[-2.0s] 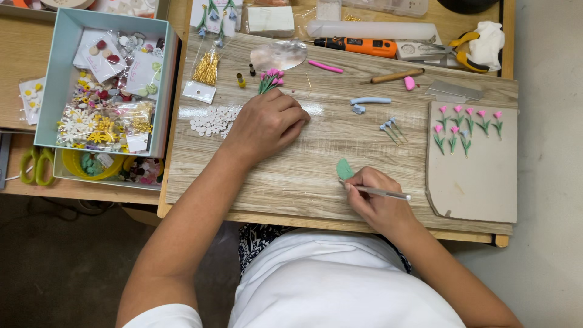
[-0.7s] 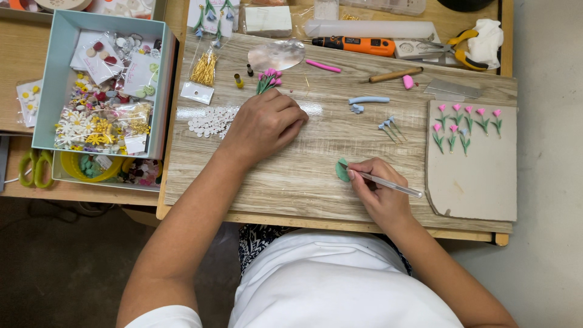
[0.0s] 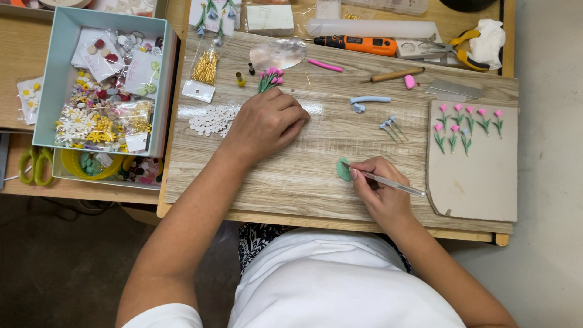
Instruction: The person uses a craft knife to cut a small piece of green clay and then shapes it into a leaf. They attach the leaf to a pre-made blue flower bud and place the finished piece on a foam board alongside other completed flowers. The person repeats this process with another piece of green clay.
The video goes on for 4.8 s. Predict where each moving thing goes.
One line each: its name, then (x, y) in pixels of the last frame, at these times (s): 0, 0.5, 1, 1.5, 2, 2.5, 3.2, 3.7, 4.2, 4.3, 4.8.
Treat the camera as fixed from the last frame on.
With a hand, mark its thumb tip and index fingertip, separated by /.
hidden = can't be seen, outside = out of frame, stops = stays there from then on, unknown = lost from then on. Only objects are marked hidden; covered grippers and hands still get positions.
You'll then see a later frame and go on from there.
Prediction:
silver craft knife: (383, 180) (381, 180) (383, 189) (384, 193) (386, 177) (382, 181) (383, 186) (384, 190) (402, 179) (405, 180) (409, 182)
left hand: (304, 117)/(300, 119) (303, 118)/(300, 119) (304, 118)/(299, 119) (303, 118)/(299, 119) (303, 117)/(299, 119) (303, 117)/(298, 119) (303, 117)/(299, 119) (303, 118)/(300, 119) (331, 148)/(327, 145) (340, 155)/(336, 154) (336, 165)/(338, 160)
right hand: (352, 171)/(355, 169) (352, 170)/(355, 171) (352, 178)/(353, 179) (355, 183)/(356, 185) (354, 170)/(355, 168) (353, 172)/(354, 172) (353, 177)/(357, 179) (352, 181)/(357, 185) (370, 168)/(368, 167) (373, 167)/(371, 166) (378, 167)/(377, 166)

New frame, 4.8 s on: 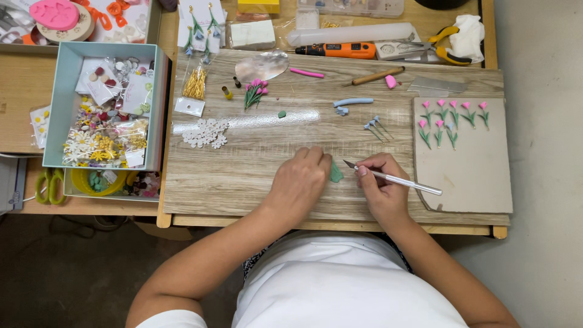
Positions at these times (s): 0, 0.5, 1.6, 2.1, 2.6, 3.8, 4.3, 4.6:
silver craft knife: (394, 179) (393, 179) (389, 180) (386, 182) (384, 182) (368, 167) (365, 168) (364, 169)
flattened green clay piece: (335, 172) (336, 174) (336, 184) stops
left hand: (322, 166)/(325, 162) (330, 164)/(324, 162) (328, 198)/(324, 193) (300, 170)/(298, 164) (319, 175)/(325, 169) (340, 191)/(328, 188) stops
right hand: (362, 165)/(362, 165) (361, 166)/(360, 166) (360, 163)/(357, 160) (358, 164)/(355, 160) (357, 164)/(355, 159) (351, 171)/(343, 145) stops

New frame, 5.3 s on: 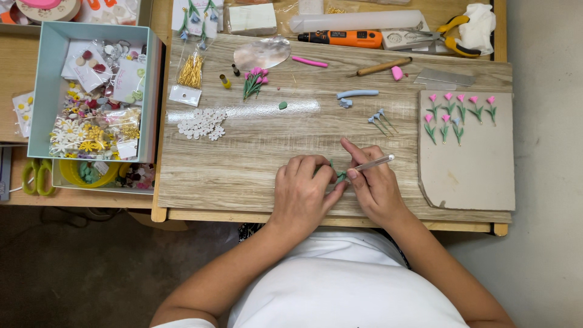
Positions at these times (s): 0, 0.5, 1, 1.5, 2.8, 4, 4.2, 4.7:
silver craft knife: (364, 167) (385, 162) (404, 169) (404, 170) (379, 188) (296, 136) (301, 140) (301, 140)
small green clay leaf: hidden hidden hidden hidden (325, 168) (280, 155) (292, 159) (316, 166)
left hand: (341, 183)/(329, 183) (344, 187)/(333, 173) (344, 181)/(339, 173) (341, 179)/(338, 174) (323, 181)/(321, 179) (272, 157)/(282, 153) (280, 159)/(289, 158) (305, 161)/(313, 167)
right hand: (352, 169)/(345, 141) (364, 163)/(359, 135) (378, 160)/(364, 148) (380, 160)/(368, 147) (354, 179)/(353, 173) (305, 142)/(295, 131) (300, 163)/(295, 146) (321, 163)/(320, 160)

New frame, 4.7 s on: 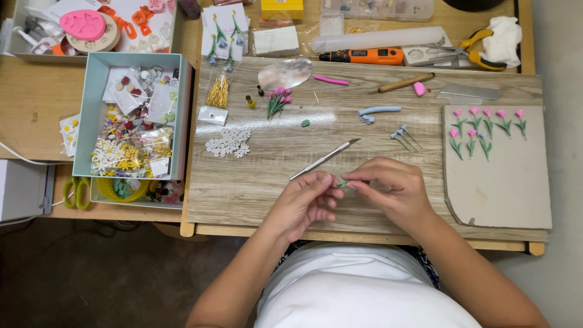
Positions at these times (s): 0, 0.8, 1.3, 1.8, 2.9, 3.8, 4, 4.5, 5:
small green clay leaf: (341, 183) (356, 179) (358, 182) (359, 183) (356, 181) (366, 189) (366, 189) (363, 186) (354, 182)
left hand: (329, 178)/(337, 183) (349, 181)/(350, 177) (352, 182)/(352, 178) (354, 188)/(351, 164) (358, 190)/(365, 192) (362, 191)/(368, 189) (366, 194)/(370, 190) (366, 194)/(368, 195) (354, 189)/(356, 189)
right hand: (347, 181)/(346, 179) (373, 176)/(362, 172) (362, 185)/(362, 175) (368, 183)/(367, 178) (379, 181)/(377, 166) (372, 188)/(369, 182) (372, 187)/(369, 181) (380, 174)/(374, 161) (411, 157)/(414, 153)

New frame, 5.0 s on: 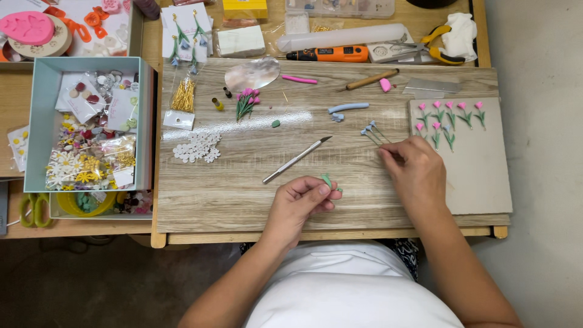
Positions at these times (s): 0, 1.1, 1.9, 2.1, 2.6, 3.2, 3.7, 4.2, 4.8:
small green clay leaf: (327, 180) (327, 170) (335, 171) stops
blue flower bud on a pin: (370, 138) (350, 163) (338, 167) stops
left hand: (327, 187)/(330, 188) (331, 174)/(334, 173) (337, 176)/(335, 176) stops
right hand: (382, 152)/(384, 148) (356, 178)/(352, 182) (348, 180)/(345, 187) stops

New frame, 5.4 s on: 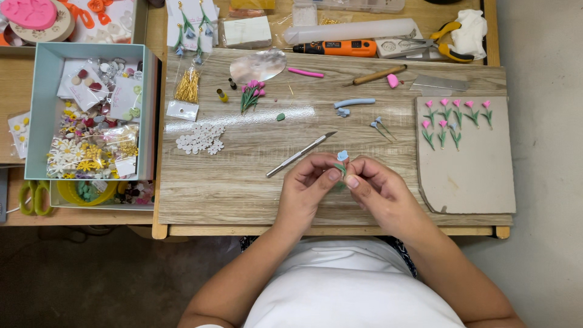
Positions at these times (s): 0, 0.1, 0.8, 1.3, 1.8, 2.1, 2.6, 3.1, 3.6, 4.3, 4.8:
flattened green clay piece: (340, 186) (340, 186) (340, 186) (340, 186) (340, 186) (340, 186) (340, 186) (340, 186) (340, 188) (328, 173) (326, 173)
small green clay leaf: (341, 169) (340, 168) (340, 168) (340, 166) (346, 155) (351, 153) stops
blue flower bud on a pin: (343, 160) (343, 160) (343, 160) (344, 156) (348, 149) stops
left hand: (339, 170)/(340, 166) (340, 173)/(339, 168) (340, 174)/(339, 169) (337, 171)/(338, 159) (313, 187)/(313, 177) (316, 181)/(313, 181) (324, 181)/(327, 171) (324, 191)/(321, 190) (336, 193)/(337, 183) (322, 193)/(319, 189) (312, 177)/(314, 167)
right hand: (348, 178)/(346, 186) (347, 179)/(345, 186) (347, 179)/(345, 185) (348, 173)/(345, 179) (354, 165)/(353, 169) (360, 162)/(364, 162) stops

